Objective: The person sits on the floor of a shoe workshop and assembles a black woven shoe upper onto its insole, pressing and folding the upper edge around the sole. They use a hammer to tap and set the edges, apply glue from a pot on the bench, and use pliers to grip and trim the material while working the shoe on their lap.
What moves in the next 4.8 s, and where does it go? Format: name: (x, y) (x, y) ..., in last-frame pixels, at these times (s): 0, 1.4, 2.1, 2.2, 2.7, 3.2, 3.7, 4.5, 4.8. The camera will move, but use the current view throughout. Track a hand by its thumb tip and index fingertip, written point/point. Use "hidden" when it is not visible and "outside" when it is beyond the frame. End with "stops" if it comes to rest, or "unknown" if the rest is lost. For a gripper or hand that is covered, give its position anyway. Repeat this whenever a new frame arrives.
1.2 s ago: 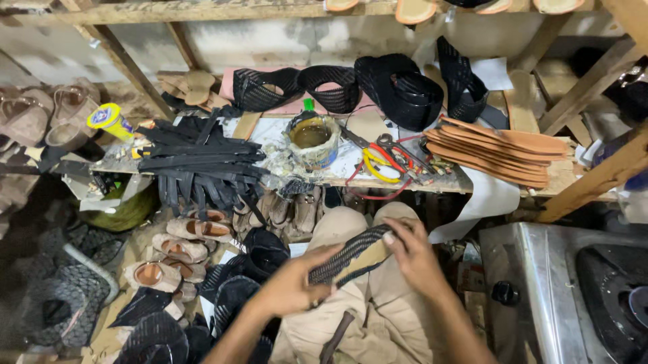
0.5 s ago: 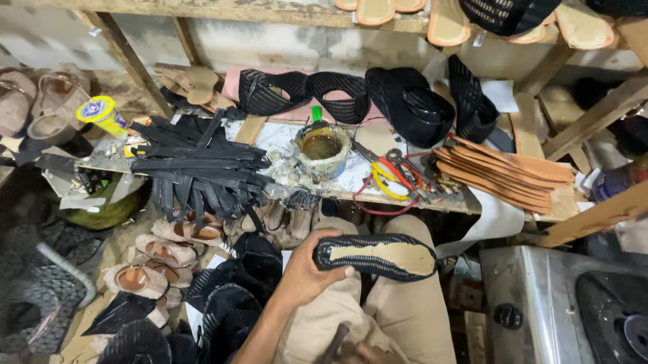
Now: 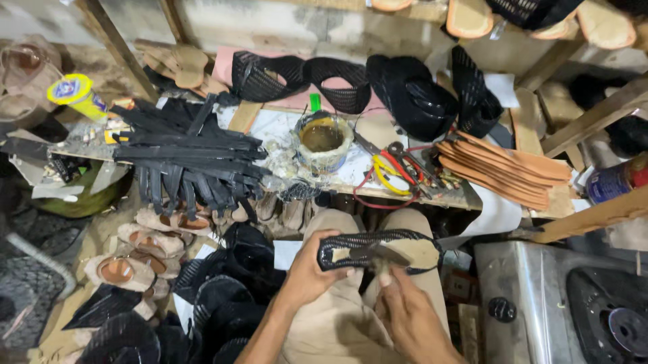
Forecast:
black woven shoe on a last: (379, 252) (366, 250) (350, 253) (350, 254) (348, 244) (351, 239) (353, 251) (347, 233) (335, 241)
cobbler's hammer: (384, 273) (436, 272) (476, 274) (503, 272) (470, 303) (418, 292) (506, 277) (373, 344) outside
left hand: (352, 272)/(337, 234) (368, 276)/(353, 236) (375, 275)/(362, 229) (373, 275)/(362, 230) (368, 272)/(356, 229) (371, 267)/(353, 228) (371, 274)/(358, 234) (324, 211)/(349, 190) (285, 175)/(319, 170)
right hand: (383, 283)/(376, 277) (426, 265)/(412, 273) (460, 268)/(437, 282) (466, 272)/(437, 286) (444, 292)/(415, 303) (400, 297)/(386, 301) (452, 276)/(423, 277) (357, 303)/(373, 260) (346, 326)/(375, 258)

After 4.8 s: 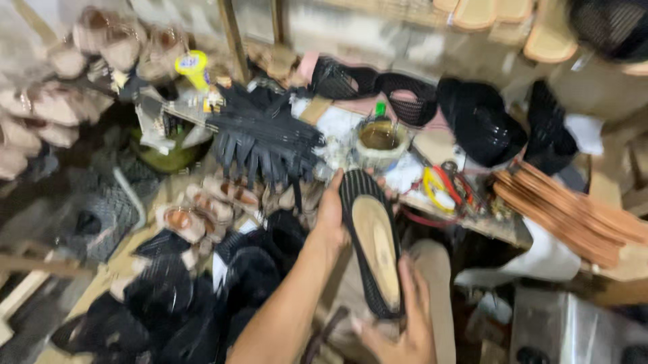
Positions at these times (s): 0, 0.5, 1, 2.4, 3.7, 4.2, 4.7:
black woven shoe on a last: (372, 243) (359, 250) (349, 252) (362, 207) (353, 269) stops
dark metal pincers: (461, 182) (461, 182) (461, 182) (400, 222) (450, 173) stops
left hand: (341, 169)/(372, 171) (333, 191)/(358, 191) (323, 160)/(351, 165) (400, 180)/(396, 161) (316, 214)/(344, 214) (277, 124)/(266, 112) (277, 119)/(270, 110)
right hand: (363, 319)/(406, 263) (359, 313)/(388, 263) (375, 282)/(383, 258) (394, 231)/(393, 226) (358, 271)/(368, 243) (313, 177)/(309, 164) (274, 97)/(277, 100)

